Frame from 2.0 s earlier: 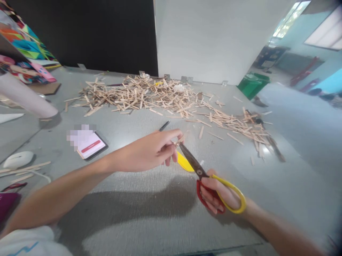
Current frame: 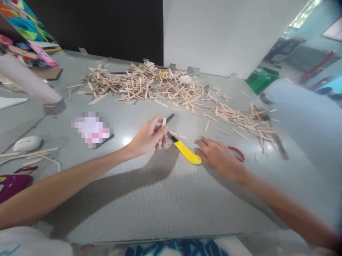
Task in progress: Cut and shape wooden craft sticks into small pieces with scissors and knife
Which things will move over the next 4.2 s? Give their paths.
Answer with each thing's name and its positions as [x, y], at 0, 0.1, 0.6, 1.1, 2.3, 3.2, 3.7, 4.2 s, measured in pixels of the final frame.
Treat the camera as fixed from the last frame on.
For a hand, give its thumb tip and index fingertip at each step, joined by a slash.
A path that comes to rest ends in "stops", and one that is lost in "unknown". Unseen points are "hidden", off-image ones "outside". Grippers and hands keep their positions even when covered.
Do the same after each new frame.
yellow utility knife: [185, 150] [182, 148] [192, 142] [201, 133] [223, 138] stops
short wooden craft stick: [164, 124] [160, 123] [162, 117] [164, 113] hidden [164, 196] [156, 117] [174, 155]
cut wooden stick piece: [180, 136] [180, 136] [180, 136] [189, 124] hidden [194, 122] stops
left hand: [169, 126]/[164, 128] [163, 126]/[160, 128] [165, 125]/[160, 125] [164, 117]/[162, 121] [208, 116]/[207, 111] [148, 195]/[159, 194] [150, 119]/[151, 120] [165, 155]/[169, 155]
right hand: [199, 150]/[196, 147] [185, 156]/[186, 147] [195, 146]/[196, 148] [203, 137]/[204, 139] [223, 140]/[222, 145] stops

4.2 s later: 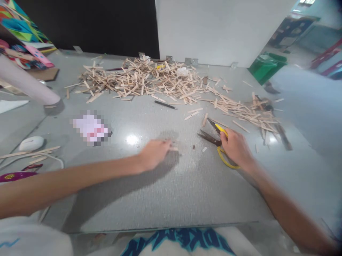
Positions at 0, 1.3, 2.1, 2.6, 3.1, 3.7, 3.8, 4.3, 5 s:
yellow utility knife: [220, 129] [220, 129] [228, 129] [232, 158] [221, 163] [219, 165] [219, 166] [219, 170] [221, 170]
short wooden craft stick: [173, 149] [171, 117] [182, 136] [185, 142] [185, 144] stops
left hand: [163, 150]/[168, 150] [167, 119]/[166, 122] [183, 141]/[185, 141] [188, 150]/[188, 148] [189, 152]/[187, 151] [188, 154]/[187, 153] stops
right hand: [223, 133]/[221, 138] [222, 133]/[220, 137] [217, 144]/[214, 131] [203, 148]/[201, 145] [196, 153]/[192, 149] [196, 155]/[190, 149] [196, 156]/[190, 149] [196, 154]/[190, 151] [197, 153]/[190, 152]

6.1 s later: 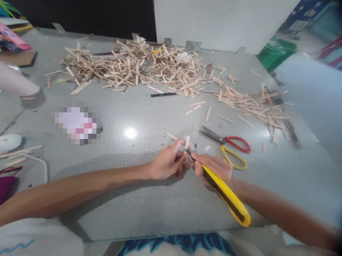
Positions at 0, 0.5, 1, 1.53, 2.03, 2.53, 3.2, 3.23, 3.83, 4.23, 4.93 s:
yellow utility knife: [221, 188] [231, 178] [223, 187] [227, 185] [225, 170] [226, 167] [215, 178] [215, 179] [210, 179] [209, 178] [211, 172]
short wooden craft stick: [186, 144] [187, 146] [187, 145] [188, 146] [195, 153] [194, 152] [191, 152] stops
left hand: [191, 154]/[187, 153] [192, 155]/[190, 155] [192, 154]/[190, 153] [192, 157]/[193, 154] [192, 157]/[193, 159] [186, 153]/[189, 153] [185, 152]/[186, 153] [185, 152]/[186, 153] [181, 150]/[184, 153] [182, 151]/[184, 152] [181, 150]/[185, 151]
right hand: [196, 165]/[190, 157] [202, 156]/[194, 156] [196, 166]/[190, 158] [201, 169]/[192, 166] [201, 147]/[196, 143] [199, 149]/[196, 144] [196, 158]/[192, 149] [196, 158]/[191, 149] [192, 160]/[186, 151] [189, 162]/[183, 152] [190, 159]/[186, 149]

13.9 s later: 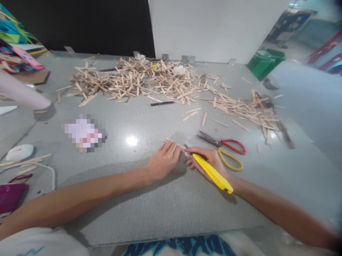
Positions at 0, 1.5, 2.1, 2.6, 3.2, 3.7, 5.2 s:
left hand: [177, 150]/[178, 153] [180, 154]/[183, 152] [181, 156]/[182, 155] [180, 156]/[184, 155] [184, 155]/[182, 162] [182, 158]/[178, 165] [174, 160]/[180, 162]
right hand: [188, 161]/[184, 153] [191, 156]/[187, 149] [192, 154]/[188, 147] [192, 153]/[188, 147] [191, 155]/[187, 149] stops

